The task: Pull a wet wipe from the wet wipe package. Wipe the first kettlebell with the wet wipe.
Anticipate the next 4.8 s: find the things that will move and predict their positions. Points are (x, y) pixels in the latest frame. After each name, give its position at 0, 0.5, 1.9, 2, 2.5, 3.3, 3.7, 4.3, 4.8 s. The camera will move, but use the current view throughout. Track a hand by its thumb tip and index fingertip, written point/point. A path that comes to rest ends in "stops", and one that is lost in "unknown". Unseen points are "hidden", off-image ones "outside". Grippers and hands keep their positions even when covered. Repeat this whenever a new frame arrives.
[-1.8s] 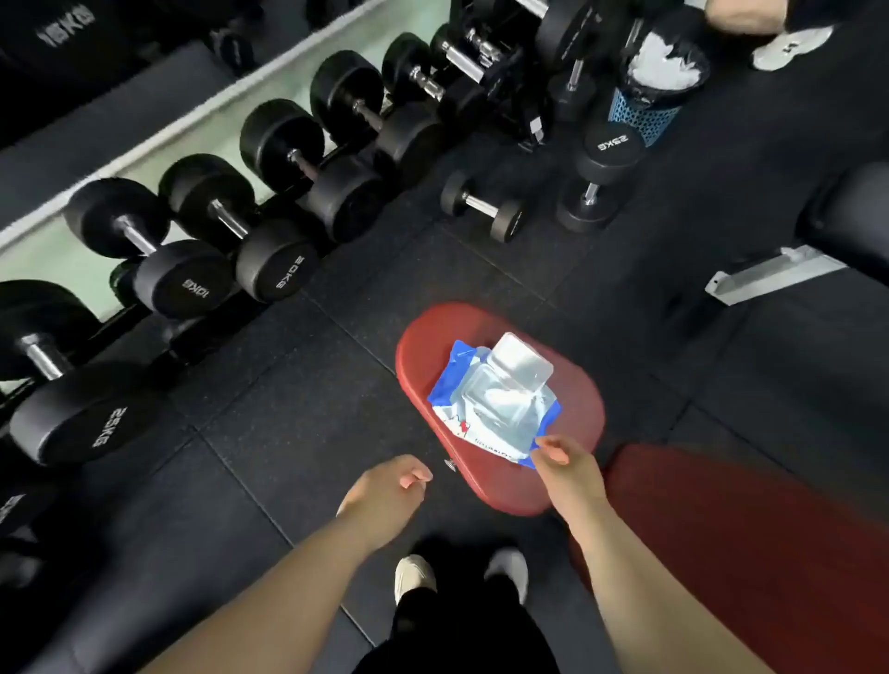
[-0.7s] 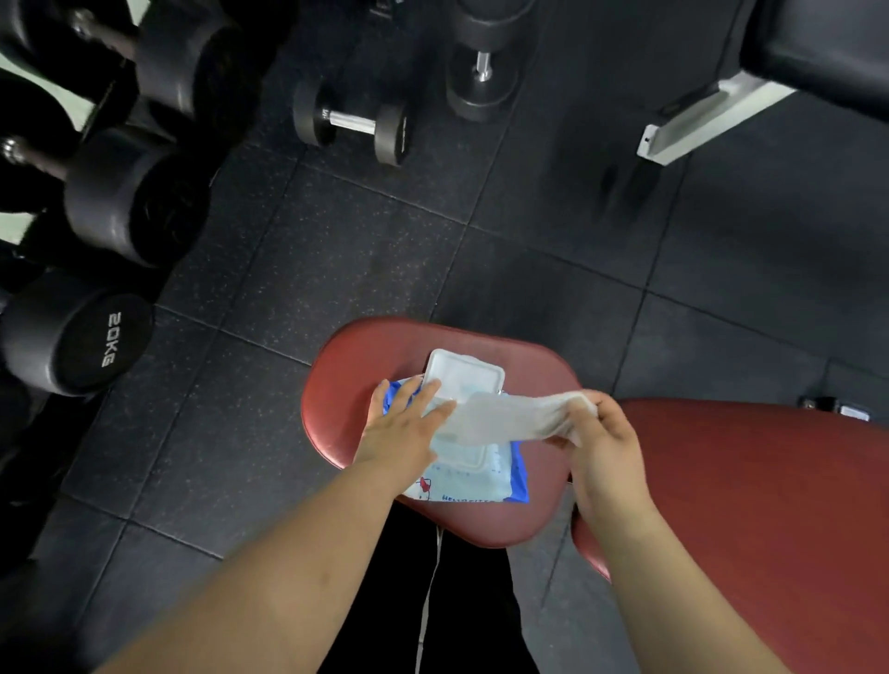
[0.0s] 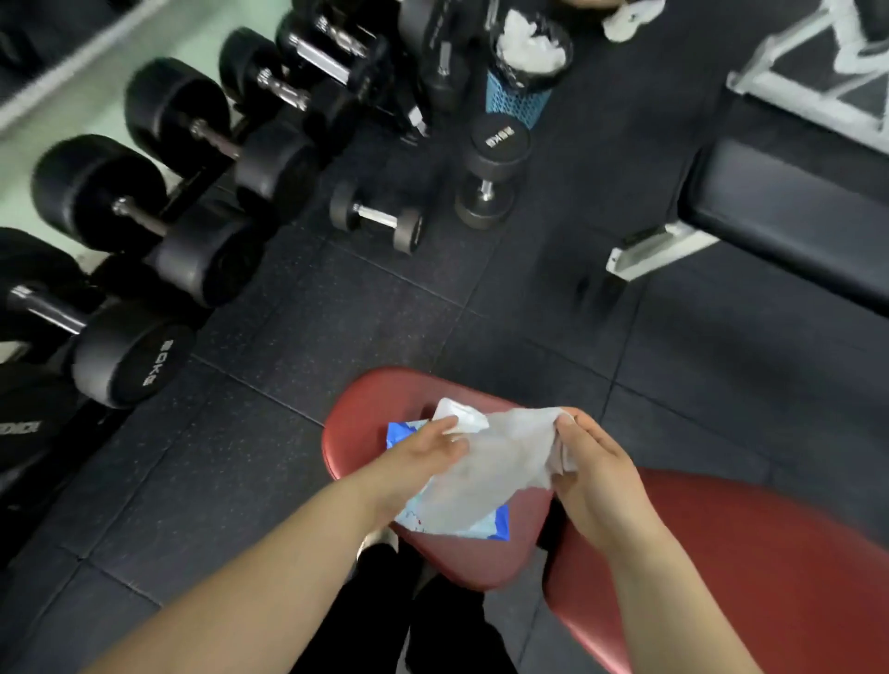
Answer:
white wet wipe: (492, 464) (451, 526) hidden hidden hidden outside outside outside outside
left hand: (468, 440)/(465, 410) (389, 552)/(406, 550) unknown
right hand: (549, 417)/(529, 430) (500, 435)/(463, 449) unknown

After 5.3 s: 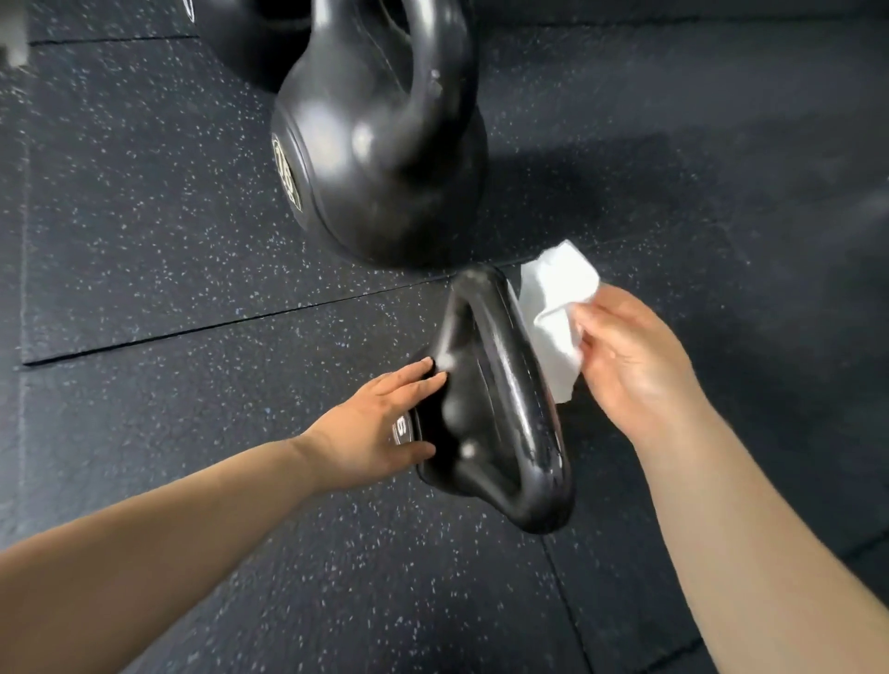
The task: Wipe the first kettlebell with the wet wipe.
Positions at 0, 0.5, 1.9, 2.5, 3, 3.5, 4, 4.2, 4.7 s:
white wet wipe: (556, 314) (536, 341) (434, 284) (281, 284) (373, 359) (466, 332) (484, 337) (494, 335) (521, 380)
left hand: (437, 444)/(451, 362) (433, 447)/(447, 355) (407, 285)/(429, 291) (212, 318)/(199, 269) (378, 318)/(355, 319) (467, 280)/(476, 308) (499, 335)/(496, 337) (511, 356)/(517, 358) (535, 389)/(531, 393)
right hand: (559, 310)/(554, 291) (516, 342)/(522, 333) unknown

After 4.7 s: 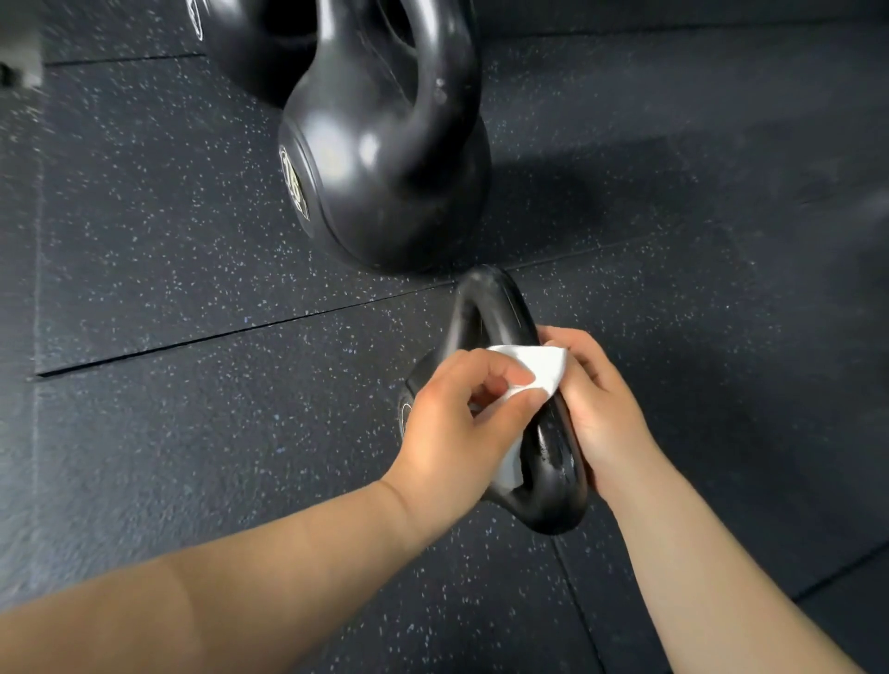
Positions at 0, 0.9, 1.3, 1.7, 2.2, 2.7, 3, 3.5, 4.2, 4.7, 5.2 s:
white wet wipe: (531, 378) (449, 297) (532, 286) (465, 278) (449, 311) (467, 330) (466, 317) (410, 363) (754, 369) (568, 492) (580, 485)
left hand: (544, 386)/(540, 390) (463, 276)/(480, 281) (508, 264)/(532, 275) (470, 276)/(490, 286) (463, 319)/(457, 321) (478, 356)/(475, 361) (464, 347)/(474, 327) (420, 327)/(431, 328) (519, 393)/(521, 387) (537, 363)/(545, 357) (540, 363)/(547, 363)
right hand: (537, 344)/(523, 330) (538, 345)/(517, 332) (542, 349)/(520, 335) (541, 347)/(518, 335) (535, 340)/(517, 335) (535, 340)/(514, 343) (533, 340)/(511, 339) (543, 338)/(547, 311) (731, 398)/(748, 414) (549, 501)/(559, 537) (562, 518)/(569, 519)

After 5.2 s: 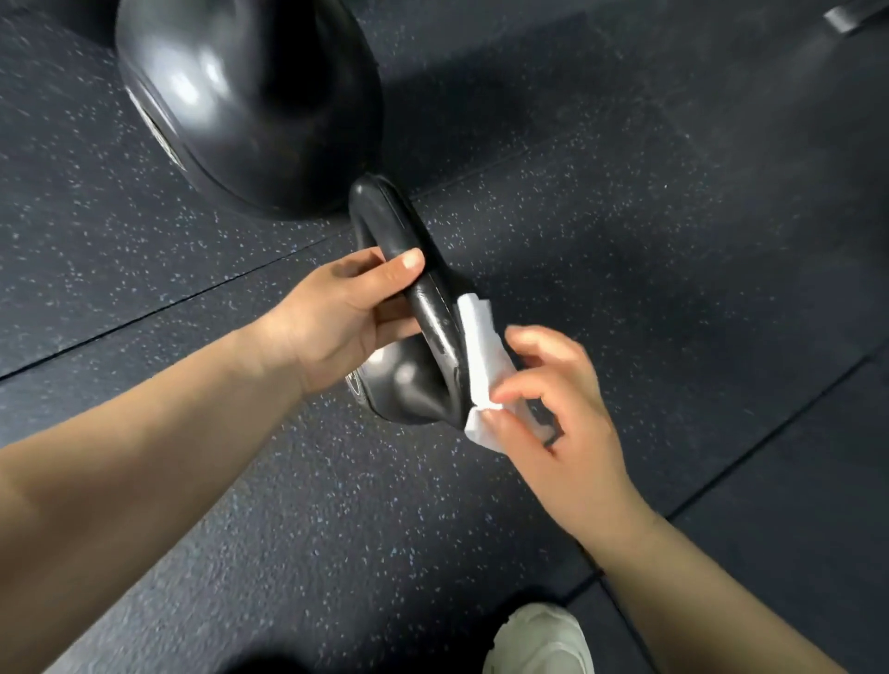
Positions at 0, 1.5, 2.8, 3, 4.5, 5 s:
white wet wipe: (490, 375) (444, 295) (431, 369) (450, 403) (496, 412) (489, 429)
left hand: (427, 259)/(445, 261) (455, 334)/(450, 244) (438, 447)/(428, 399) (472, 423)/(449, 409) (428, 356)/(441, 279) (436, 333)/(444, 277)
right hand: (477, 411)/(483, 409) (494, 284)/(437, 249) (422, 278)/(415, 234) (424, 278)/(415, 233) (475, 425)/(462, 389) (478, 432)/(476, 402)

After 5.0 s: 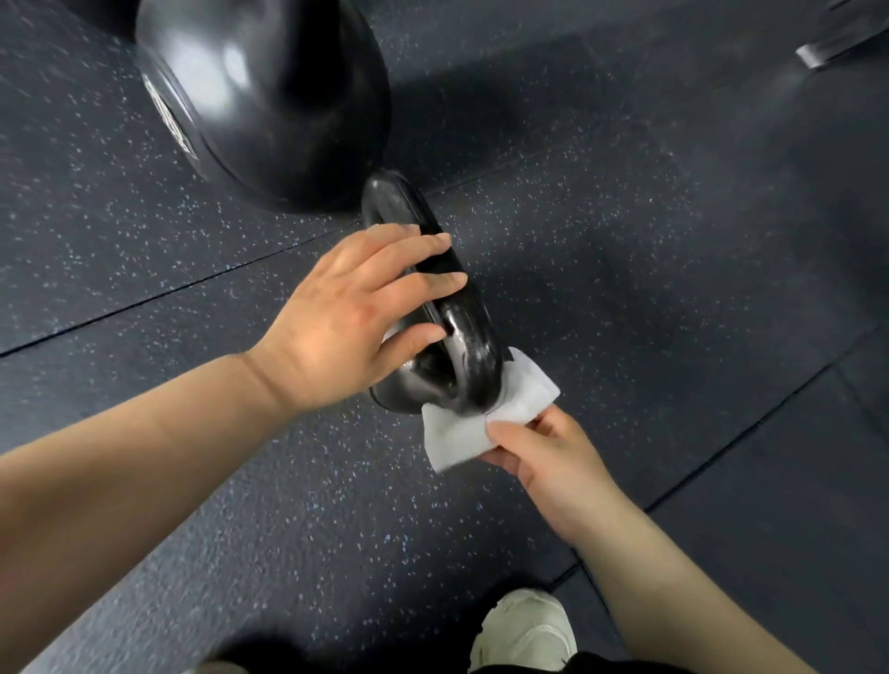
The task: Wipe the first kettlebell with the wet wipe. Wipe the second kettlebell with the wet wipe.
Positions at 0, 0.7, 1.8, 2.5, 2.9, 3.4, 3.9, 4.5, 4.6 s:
white wet wipe: (490, 413) (516, 307) hidden outside outside outside outside outside outside
left hand: (447, 319)/(455, 268) (416, 221)/(434, 229) unknown
right hand: (479, 416)/(479, 387) (531, 289)/(477, 246) unknown

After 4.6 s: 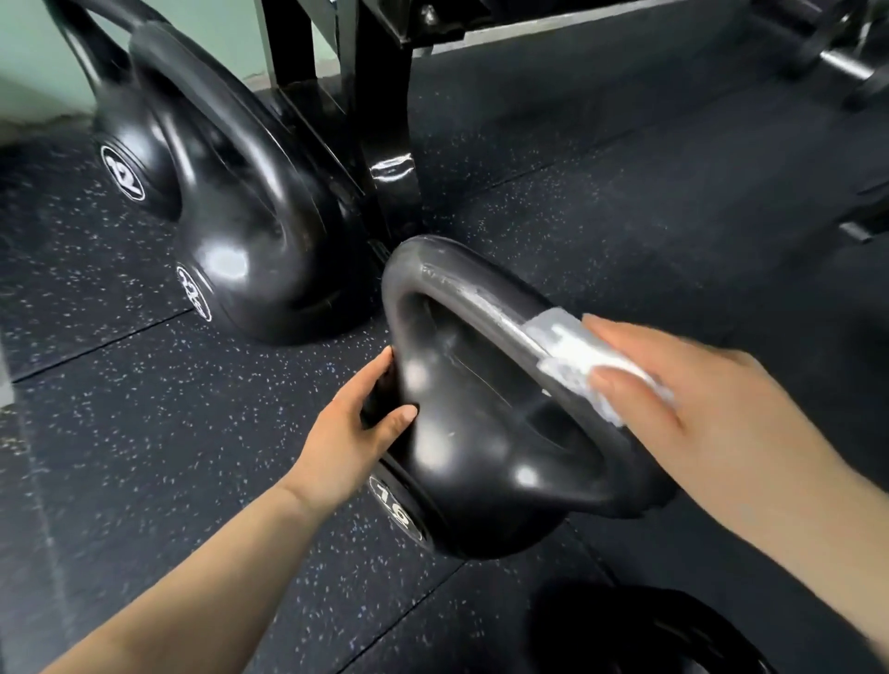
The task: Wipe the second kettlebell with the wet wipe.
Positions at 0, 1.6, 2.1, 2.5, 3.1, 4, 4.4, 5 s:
white wet wipe: (586, 361) (507, 226) (382, 296) (466, 284) (451, 283) (469, 367) (453, 354) (446, 333)
left hand: (412, 405)/(395, 340) (468, 275)/(414, 149) (348, 261)/(352, 283) (488, 300)/(475, 239) (437, 284)/(437, 280) (461, 363)/(477, 344) (436, 338)/(466, 324) (457, 292)/(466, 297)
right hand: (581, 360)/(555, 299) (557, 182)/(514, 178) (562, 270)/(522, 278) (589, 262)/(537, 283) (564, 284)/(534, 290) (568, 308)/(528, 273) (578, 358)/(548, 305) (575, 364)/(547, 306)

